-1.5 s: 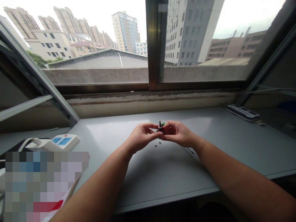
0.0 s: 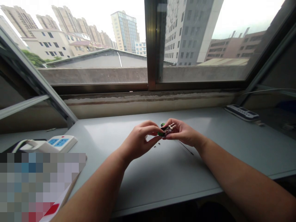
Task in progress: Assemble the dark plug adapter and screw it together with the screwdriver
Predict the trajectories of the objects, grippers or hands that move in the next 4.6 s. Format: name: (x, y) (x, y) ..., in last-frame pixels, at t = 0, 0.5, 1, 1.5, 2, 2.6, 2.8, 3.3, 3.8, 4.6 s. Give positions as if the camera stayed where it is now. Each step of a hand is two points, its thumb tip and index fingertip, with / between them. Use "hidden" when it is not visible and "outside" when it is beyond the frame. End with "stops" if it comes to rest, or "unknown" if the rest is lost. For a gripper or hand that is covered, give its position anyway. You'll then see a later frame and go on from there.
dark adapter housing half: (167, 130) (166, 132) (165, 131) (165, 127) (170, 127) (179, 128) (179, 127) (179, 127) (179, 119) (178, 128)
white round socket cap: (145, 134) (145, 134) (145, 134) (145, 134) (145, 134) (145, 134) (145, 134) (143, 127) (140, 122) (141, 131)
green insert with wires: (161, 134) (154, 128) (153, 131) (146, 130) hidden hidden hidden hidden hidden (127, 141)
left hand: (162, 138)/(165, 134) (157, 132)/(160, 129) (162, 136)/(162, 131) (155, 129)/(154, 131) (150, 134)/(154, 133) (137, 129)/(133, 131) (136, 134)/(131, 135) (146, 128)/(144, 125) (142, 121)/(138, 122) (136, 123)/(137, 122)
right hand: (166, 139)/(165, 129) (163, 140)/(163, 130) (164, 138)/(165, 129) (165, 135)/(164, 126) (169, 132)/(167, 125) (176, 131)/(179, 126) (176, 130)/(179, 127) (178, 131)/(177, 126) (178, 119)/(177, 119) (177, 133)/(177, 127)

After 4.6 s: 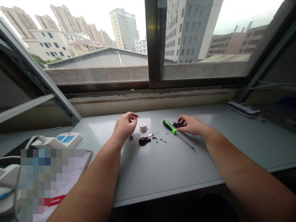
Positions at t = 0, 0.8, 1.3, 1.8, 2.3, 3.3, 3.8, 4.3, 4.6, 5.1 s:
dark adapter housing half: (179, 125) (176, 122) (173, 123) (173, 123) (170, 125) (153, 128) (162, 131) stops
white round socket cap: (143, 128) (145, 129) (153, 123) (149, 123) (143, 127) hidden hidden hidden (142, 127) (142, 127)
left hand: (138, 120)/(139, 119) (147, 128)/(144, 127) (155, 127)/(157, 117) (154, 128)/(148, 127) (150, 126)/(149, 122) (156, 126)/(154, 122) (165, 134)/(161, 130) (166, 134)/(164, 129) (166, 136)/(165, 129) (164, 134)/(165, 129)
right hand: (179, 129)/(179, 123) (178, 125)/(173, 120) (172, 129)/(172, 120) (170, 130)/(170, 121) (170, 131)/(170, 123) (167, 136)/(166, 138) (168, 133)/(167, 133) (170, 134)/(166, 135) (169, 134)/(166, 135) (165, 133)/(167, 130)

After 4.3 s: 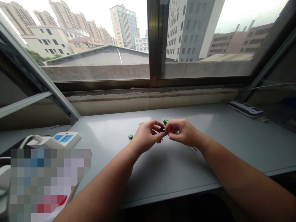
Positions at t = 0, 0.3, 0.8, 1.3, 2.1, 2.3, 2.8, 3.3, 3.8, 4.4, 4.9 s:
dark adapter housing half: (162, 131) (162, 130) (163, 130) (160, 128) (129, 116) (129, 116) (144, 120) (140, 122) (129, 113) (130, 112) (159, 128)
dark maroon adapter cover half: (145, 141) (145, 141) (145, 141) (145, 141) (145, 141) (145, 141) (143, 148) (165, 125) (163, 127) (159, 129) hidden
green insert with wires: (130, 136) (130, 136) (130, 136) (130, 136) (130, 136) (130, 136) (130, 136) (130, 136) (130, 136) (135, 147) (170, 118)
left hand: (167, 134)/(164, 129) (167, 136)/(166, 129) (165, 134)/(166, 129) (163, 129)/(161, 125) (130, 115)/(128, 112) (130, 114)/(128, 111) (147, 118)/(146, 115) (143, 118)/(143, 115) (131, 111)/(128, 107) (134, 112)/(131, 107) (164, 133)/(163, 123)
right hand: (171, 135)/(167, 135) (170, 135)/(167, 135) (166, 133)/(168, 130) (164, 130)/(166, 127) (169, 131)/(167, 131) (165, 134)/(164, 131) (150, 148)/(143, 147) (169, 129)/(166, 124) (157, 136)/(153, 133) (142, 148)/(136, 148) (171, 123)/(173, 118)

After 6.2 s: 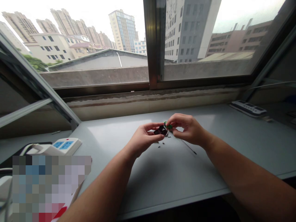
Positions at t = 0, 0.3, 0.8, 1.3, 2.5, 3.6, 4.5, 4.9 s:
dark adapter housing half: (161, 131) (161, 131) (160, 130) (161, 131) (162, 129) (142, 117) (134, 112) (141, 116)
green insert with wires: (169, 127) (168, 127) (166, 127) (165, 129) (165, 128) (137, 118) hidden hidden
left hand: (168, 137)/(165, 125) (167, 138)/(166, 125) (167, 137)/(165, 124) (167, 137)/(165, 125) (168, 135)/(164, 126) (139, 115)/(140, 114) (134, 114)/(130, 111) (140, 118)/(139, 113)
right hand: (172, 132)/(166, 128) (170, 132)/(164, 127) (168, 133)/(166, 127) (167, 133)/(164, 127) (165, 130)/(167, 129) (164, 133)/(163, 128) (159, 137)/(155, 133) (158, 138)/(155, 139)

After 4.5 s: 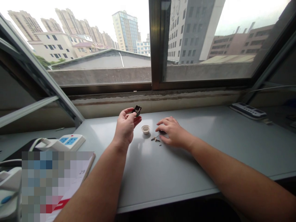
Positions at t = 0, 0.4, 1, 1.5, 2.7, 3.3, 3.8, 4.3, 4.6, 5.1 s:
dark adapter housing half: (137, 111) (144, 115) (150, 119) (155, 122) (157, 124) stops
metal plug prong: (153, 139) (153, 139) (153, 139) (153, 139) (170, 121) stops
left hand: (137, 113)/(134, 110) (143, 116)/(142, 112) (150, 118)/(149, 115) (156, 121)/(155, 117) (157, 127)/(157, 120) stops
right hand: (161, 136)/(156, 132) (159, 137)/(156, 138) (160, 137)/(157, 137) (161, 136)/(155, 136) (171, 122)/(171, 121) (169, 124)/(168, 123) stops

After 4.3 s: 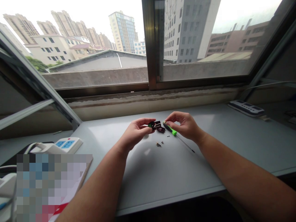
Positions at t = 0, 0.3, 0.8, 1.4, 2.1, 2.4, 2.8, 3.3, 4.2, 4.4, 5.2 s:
metal plug prong: (164, 122) (164, 122) (164, 122) (165, 123) (163, 129) (162, 131) (161, 134) stops
metal plug prong: (159, 144) (159, 144) (159, 144) (159, 144) (159, 144) (156, 141) (158, 129) (159, 120) (156, 116) (155, 121) (155, 124)
right hand: (166, 124)/(166, 124) (166, 124)/(166, 124) (166, 124)/(166, 124) (169, 125)/(168, 124) (161, 143)/(159, 141) (158, 144)/(157, 145) (164, 131)/(164, 130) (167, 125)/(170, 123) (168, 124)/(167, 122) (165, 127)/(164, 125) (163, 128)/(164, 128)

